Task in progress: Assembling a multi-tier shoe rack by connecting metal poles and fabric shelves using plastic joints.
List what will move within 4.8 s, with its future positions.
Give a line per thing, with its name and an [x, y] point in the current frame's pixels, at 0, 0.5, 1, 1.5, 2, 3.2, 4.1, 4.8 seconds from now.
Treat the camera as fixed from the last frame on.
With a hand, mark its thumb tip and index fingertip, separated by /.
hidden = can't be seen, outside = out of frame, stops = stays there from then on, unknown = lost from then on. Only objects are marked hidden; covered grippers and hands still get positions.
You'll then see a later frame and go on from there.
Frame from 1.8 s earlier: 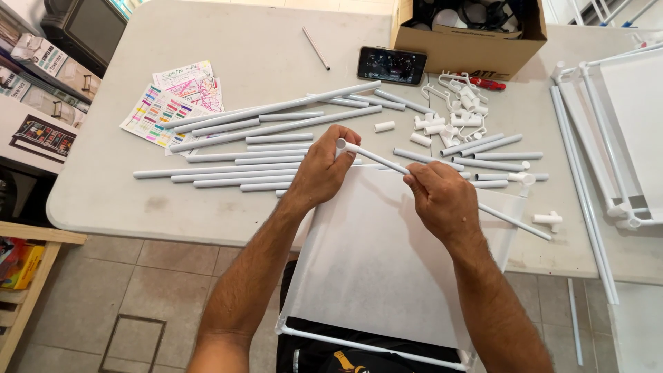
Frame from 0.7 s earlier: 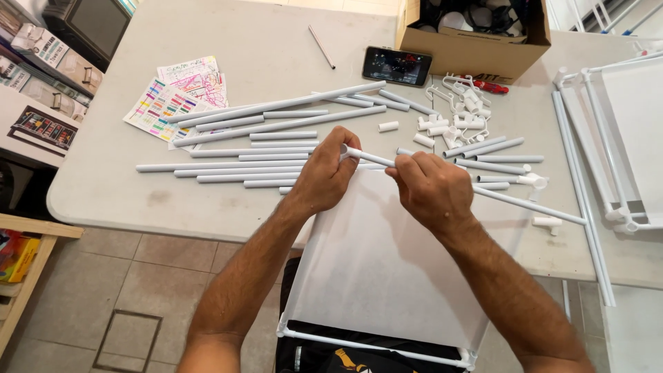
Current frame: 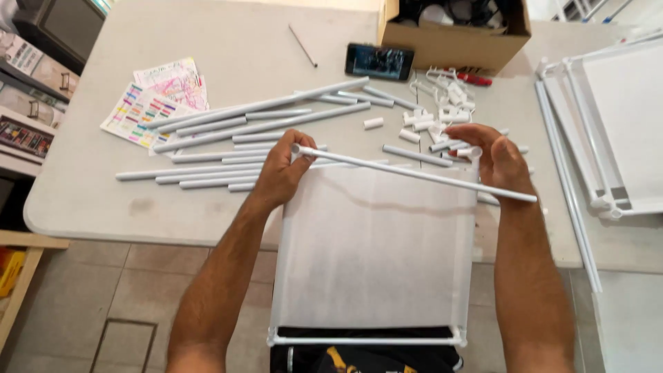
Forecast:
white fabric shelf panel: [375, 249] [378, 251] [373, 256] [362, 268] [370, 270] [367, 266] [357, 272] [351, 276]
long white metal pole: [414, 174] [408, 166] [396, 166] [383, 167] [384, 170] [371, 174] [360, 175] [355, 176]
white plastic corner connector: [272, 338] [271, 339] [258, 333] hidden hidden hidden hidden hidden
left hand: [311, 153]/[308, 152] [301, 153]/[305, 150] [287, 153]/[299, 146] [455, 185]/[443, 179] [439, 178]/[433, 181] [429, 184]/[426, 189] [424, 184]/[422, 189] [419, 180]/[419, 185]
right hand: [506, 136]/[458, 125] [478, 155]/[472, 154] [489, 175]/[478, 166] [466, 171]/[462, 165] [487, 180]/[468, 178] [507, 169]/[485, 184] [503, 164]/[483, 176] [492, 158]/[477, 166]

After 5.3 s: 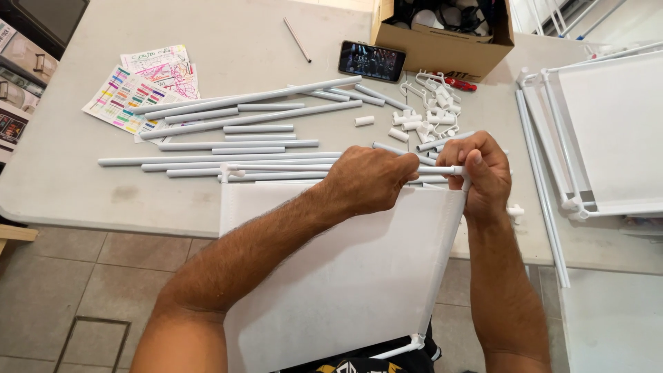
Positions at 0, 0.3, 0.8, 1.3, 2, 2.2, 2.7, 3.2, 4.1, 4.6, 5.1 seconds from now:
white fabric shelf panel: [340, 269] [337, 273] [335, 281] [337, 277] [337, 273] [334, 273] [362, 255] [356, 248] [352, 248] [366, 246] [368, 237]
long white metal pole: [344, 169] [343, 175] [340, 177] [344, 173] [347, 174] [345, 174] [390, 158] [388, 155] [367, 154] [389, 162] [383, 143]
white plastic corner connector: hidden hidden hidden hidden hidden hidden [219, 363] [219, 355] [227, 344] [223, 350] [239, 339]
left hand: [408, 171]/[404, 177] [407, 171]/[406, 177] [411, 177]/[411, 181] [418, 178]/[419, 183] [420, 181]/[415, 185] [425, 185]/[419, 189] [284, 155]/[278, 130] [247, 234]/[239, 255] [240, 242]/[236, 262] [248, 241]/[245, 260] [253, 235]/[246, 255]
right hand: [474, 152]/[464, 160] [474, 155]/[462, 163] [472, 157]/[451, 170] [472, 158]/[455, 174] [478, 160]/[460, 186] [473, 160]/[462, 190] [503, 179]/[510, 186] [513, 165]/[492, 174] [486, 153]/[475, 171] [479, 246]/[471, 274] [479, 221]/[478, 252]

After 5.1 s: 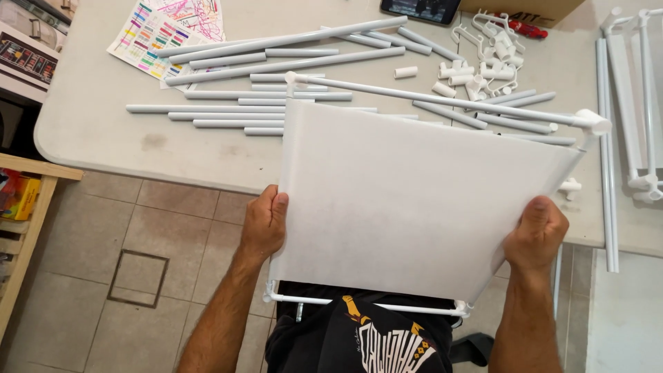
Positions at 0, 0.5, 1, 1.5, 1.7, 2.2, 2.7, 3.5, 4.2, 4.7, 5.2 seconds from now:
white fabric shelf panel: [406, 205] [383, 220] [383, 225] [394, 228] [396, 230] [405, 186] [431, 140] [450, 138] [261, 230] [251, 229] [253, 212]
long white metal pole: [435, 99] [399, 115] [403, 124] [415, 135] [410, 140] [429, 93] [449, 43] [591, 40] [282, 307] [277, 309] [271, 287]
white plastic corner connector: [269, 295] [265, 291] [270, 302] [268, 304] [269, 291] [272, 260] [305, 191] [253, 112] [415, 201] [394, 177] [397, 171]
left hand: [284, 194]/[276, 213] [271, 208]/[274, 220] [267, 216]/[272, 232] [274, 217]/[279, 234] [278, 223]/[282, 239] [290, 177]/[294, 190] [288, 137]/[307, 135] [255, 115]/[258, 98] [395, 218]/[400, 188] [371, 178]/[360, 176] [372, 174]/[354, 170]
right hand: [540, 198]/[530, 231] [505, 206]/[486, 233] [514, 214]/[494, 240] [513, 239]/[494, 261] [506, 242]/[491, 264] [536, 188]/[524, 170] [536, 147]/[526, 133] [532, 231]/[526, 198] [463, 243]/[460, 198] [377, 174]/[384, 174] [382, 180]/[394, 175]

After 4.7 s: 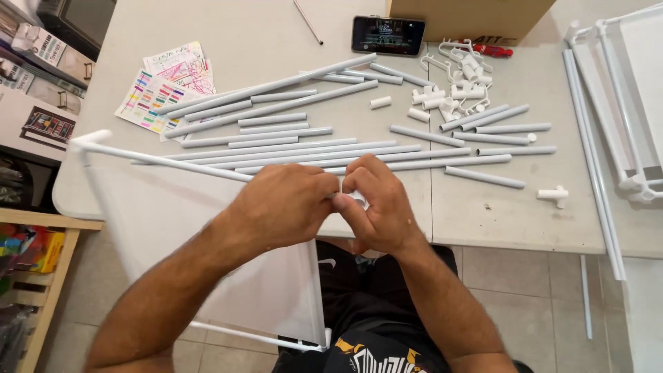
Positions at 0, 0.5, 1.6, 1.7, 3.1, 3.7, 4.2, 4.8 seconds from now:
white fabric shelf panel: [223, 259] [223, 243] [212, 239] [218, 236] [221, 221] [242, 265] stops
long white metal pole: [249, 335] [241, 313] [287, 289] [292, 285] [293, 257] [281, 327] [277, 332] [277, 332]
white plastic corner connector: [352, 199] [351, 194] [482, 183] [529, 148] [549, 66] stops
white plastic corner connector: hidden hidden hidden hidden [514, 75] [393, 192] [394, 199] [363, 157]
left hand: [335, 202]/[325, 201] [333, 198]/[318, 196] [223, 145]/[228, 133] [225, 147]/[226, 140] [255, 163]/[258, 157] [350, 188]/[337, 190] [353, 194]/[341, 195] [334, 167]/[322, 170]
right hand: [334, 198]/[345, 197] [336, 203]/[352, 197] [467, 178]/[477, 181] [511, 135]/[521, 147] [530, 70]/[525, 59] [405, 185]/[386, 167] [391, 179]/[381, 185] [442, 148]/[416, 137]

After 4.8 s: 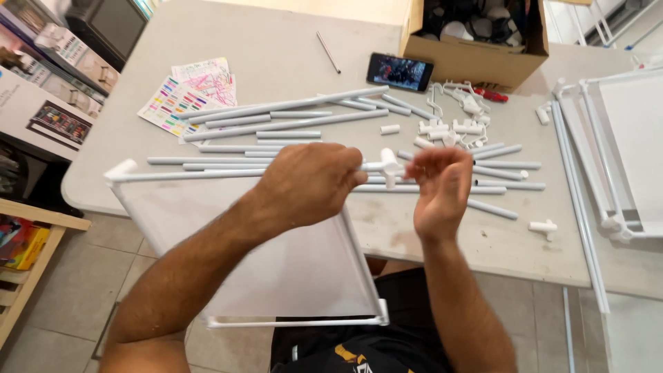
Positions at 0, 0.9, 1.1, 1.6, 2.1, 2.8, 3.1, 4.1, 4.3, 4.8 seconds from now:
white fabric shelf panel: [264, 254] [299, 265] [309, 250] [430, 267] [458, 286] [479, 290] [480, 289] [489, 300] [480, 292] [423, 271]
long white metal pole: [295, 323] [341, 327] [368, 316] hidden hidden hidden hidden hidden hidden [536, 335]
white plastic corner connector: [388, 167] [304, 81] [304, 27] [301, 65] [329, 146] [363, 154] [368, 157] [369, 171] [379, 163] hidden
left hand: [362, 173]/[349, 175] [274, 92]/[262, 130] [264, 68]/outside [284, 140]/[304, 47] [353, 175]/[341, 130] [382, 191]/[356, 173] [384, 191]/[360, 177] [389, 197]/[365, 190] [398, 196]/[377, 184] [341, 175]/[330, 171]
right hand: [460, 165]/[434, 155] [327, 209]/[334, 194] [356, 164]/[361, 148] [403, 115]/[410, 113] [405, 172]/[449, 174] [409, 191]/[456, 189] [415, 189]/[460, 189] [400, 194]/[445, 208] [411, 191]/[445, 201] [453, 200]/[463, 195]

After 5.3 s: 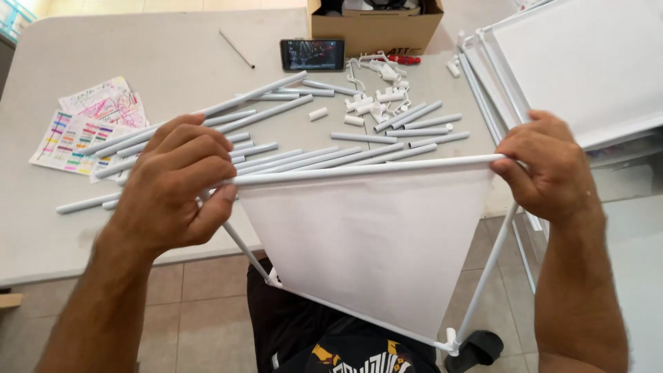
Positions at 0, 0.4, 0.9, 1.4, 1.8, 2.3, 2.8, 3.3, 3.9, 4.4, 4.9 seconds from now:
white fabric shelf panel: [368, 249] [364, 245] [362, 230] [330, 223] [327, 220] [327, 220] [326, 216] [328, 217] [342, 232] [346, 197] [352, 116]
long white metal pole: [487, 271] [469, 273] [470, 256] [429, 240] [436, 241] [433, 236] [421, 237] [434, 226] [446, 236] [457, 205] [495, 100]
white plastic corner connector: hidden hidden hidden hidden hidden hidden hidden hidden [190, 156] [196, 83] outside
left hand: [230, 183]/[226, 185] [252, 172]/[204, 188] [237, 139]/[196, 169] [173, 166]/[200, 168] [177, 143]/[197, 157] [187, 136]/[206, 155] [184, 138]/[199, 155] [170, 122]/[185, 156] [229, 254]/[247, 249] [228, 267]/[240, 275] [214, 213]/[233, 236]
right hand: [494, 161]/[501, 166] [489, 161]/[494, 160] [484, 150]/[484, 153] [479, 131]/[467, 126] [426, 144]/[436, 149] [422, 147]/[431, 138] [434, 148]/[433, 136] [465, 118]/[448, 139] [457, 193]/[453, 177] [441, 277]/[428, 298] [463, 199]/[443, 225]

